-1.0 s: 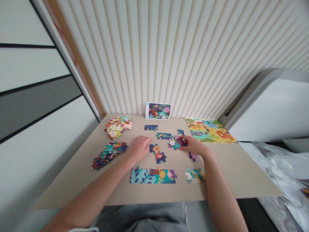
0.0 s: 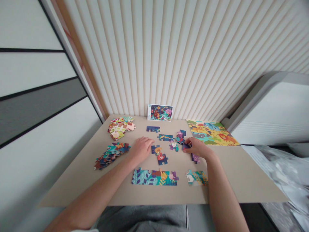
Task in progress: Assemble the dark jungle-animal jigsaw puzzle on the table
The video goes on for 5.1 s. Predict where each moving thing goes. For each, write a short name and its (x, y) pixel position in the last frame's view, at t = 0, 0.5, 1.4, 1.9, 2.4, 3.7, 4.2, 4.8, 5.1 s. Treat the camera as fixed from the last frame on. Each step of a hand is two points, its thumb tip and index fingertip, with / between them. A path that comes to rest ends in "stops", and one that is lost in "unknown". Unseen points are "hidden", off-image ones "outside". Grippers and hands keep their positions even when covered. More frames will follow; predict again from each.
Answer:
dark blue puzzle piece: (186, 147) (163, 145) (152, 136) (151, 137) (150, 134) (148, 136) (146, 137) stops
red fox puzzle piece: (162, 159) (162, 159) (162, 159) (162, 159) (162, 159) (162, 159) (164, 157) (158, 150) (147, 145)
left hand: (151, 144)/(155, 143) (159, 150)/(162, 141) (151, 139)/(153, 135) (151, 139)/(152, 134) (150, 137)/(150, 133) (146, 138)/(149, 136) (145, 140)/(148, 137) (159, 158)/(160, 147) (147, 151)/(148, 143)
right hand: (184, 151)/(185, 144) (164, 146)/(164, 139) (166, 144)/(161, 141) (165, 145)/(161, 143) (165, 145)/(161, 144) (164, 163)/(161, 149) (166, 159)/(166, 154) (162, 147)/(163, 147) (159, 154)/(157, 148)

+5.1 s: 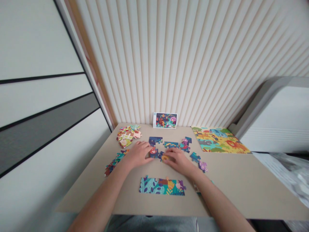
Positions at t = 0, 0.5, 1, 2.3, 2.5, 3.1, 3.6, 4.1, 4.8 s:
navy and orange puzzle piece: (164, 157) (163, 157) (163, 157) (172, 153) (173, 155) (171, 157) stops
red and teal puzzle piece: hidden hidden hidden hidden hidden (187, 148) (187, 147) (163, 160) (163, 166)
left hand: (154, 159)/(154, 151) (150, 157)/(148, 151) (151, 156)/(151, 149) (153, 152)/(154, 144) (153, 153)/(154, 144) (152, 153)/(154, 145) (146, 144)/(151, 141) (145, 144)/(150, 141) (147, 146)/(152, 144)
right hand: (166, 161)/(163, 156) (167, 162)/(166, 156) (167, 162)/(164, 156) (175, 156)/(172, 151) (175, 157)/(172, 153) (191, 145)/(192, 145) (183, 149)/(183, 143) (164, 167)/(161, 154) (163, 168)/(165, 163)

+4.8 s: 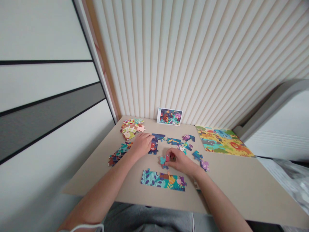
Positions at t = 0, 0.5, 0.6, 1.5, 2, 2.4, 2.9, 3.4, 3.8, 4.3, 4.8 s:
red and teal puzzle piece: (165, 161) (169, 150) (168, 150) (151, 160) stops
blue leaf corner puzzle piece: (147, 177) (147, 177) (147, 177) (147, 177) (147, 177) (147, 177) (148, 176) (149, 175) (149, 175) (149, 176) (151, 169)
left hand: (151, 140)/(156, 139) (159, 145)/(162, 142) (162, 148)/(165, 144) (150, 143)/(156, 140) (151, 145)/(156, 141) (151, 145)/(156, 141) (151, 145)/(156, 141) (151, 145)/(157, 142) (152, 144)/(157, 141) (144, 182)/(150, 170) (147, 175)/(152, 168)
right hand: (165, 163)/(167, 158) (170, 150)/(168, 145) (170, 148)/(168, 147) (154, 160)/(152, 156) (153, 162)/(152, 159) (154, 158)/(153, 157) (159, 187)/(156, 174) (161, 182)/(157, 170) (160, 183)/(157, 172) (160, 185)/(156, 172) (164, 183)/(160, 171)

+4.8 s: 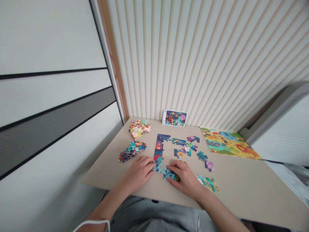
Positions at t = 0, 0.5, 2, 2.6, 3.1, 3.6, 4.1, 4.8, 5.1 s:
teal and white puzzle section: (208, 183) (208, 183) (208, 183) (208, 183) (208, 183) (208, 183) (210, 185) (216, 182) (211, 180)
left hand: (154, 171)/(158, 165) (154, 172)/(157, 168) (156, 175)/(163, 171) stops
right hand: (170, 179)/(166, 168) (170, 179)/(166, 168) (166, 174)/(163, 167) (174, 176)/(171, 165) (174, 176)/(170, 166) (192, 185)/(187, 175) (216, 195)/(211, 182) (221, 190)/(214, 182) (204, 166)/(200, 161)

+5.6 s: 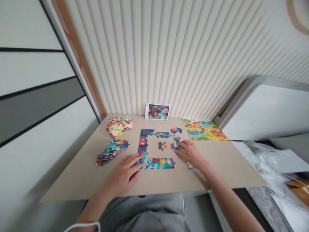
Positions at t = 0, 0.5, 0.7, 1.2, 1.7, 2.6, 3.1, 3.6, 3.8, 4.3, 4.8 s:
purple and white puzzle piece: (175, 146) (179, 159) (180, 160) (182, 164) stops
left hand: (138, 171)/(146, 164) (138, 171)/(147, 164) (139, 171)/(147, 164) (150, 179)/(159, 172) (184, 186)/(187, 177) (184, 187)/(186, 177) (183, 186)/(181, 175) (182, 185)/(180, 169) stops
right hand: (176, 151)/(176, 144) (182, 165)/(179, 155) (181, 166)/(181, 158) (189, 171)/(186, 158) (195, 170)/(189, 163) (193, 173)/(186, 167) (186, 169)/(180, 164) (184, 169)/(178, 165) (183, 168)/(177, 166) (183, 169)/(176, 166) (199, 161)/(193, 156)

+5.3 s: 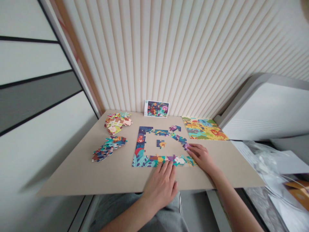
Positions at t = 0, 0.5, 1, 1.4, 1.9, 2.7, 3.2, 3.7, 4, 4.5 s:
left hand: (179, 183)/(177, 167) (151, 138)/(155, 135) (144, 134)/(147, 131) stops
right hand: (190, 152)/(187, 148) (182, 141)/(179, 137) (163, 135)/(160, 132) (161, 133)/(158, 131) (163, 133)/(161, 130) (161, 134)/(159, 132) (161, 134)/(158, 132) (176, 127)/(172, 124) (183, 131)/(182, 131) (177, 140)/(176, 135)

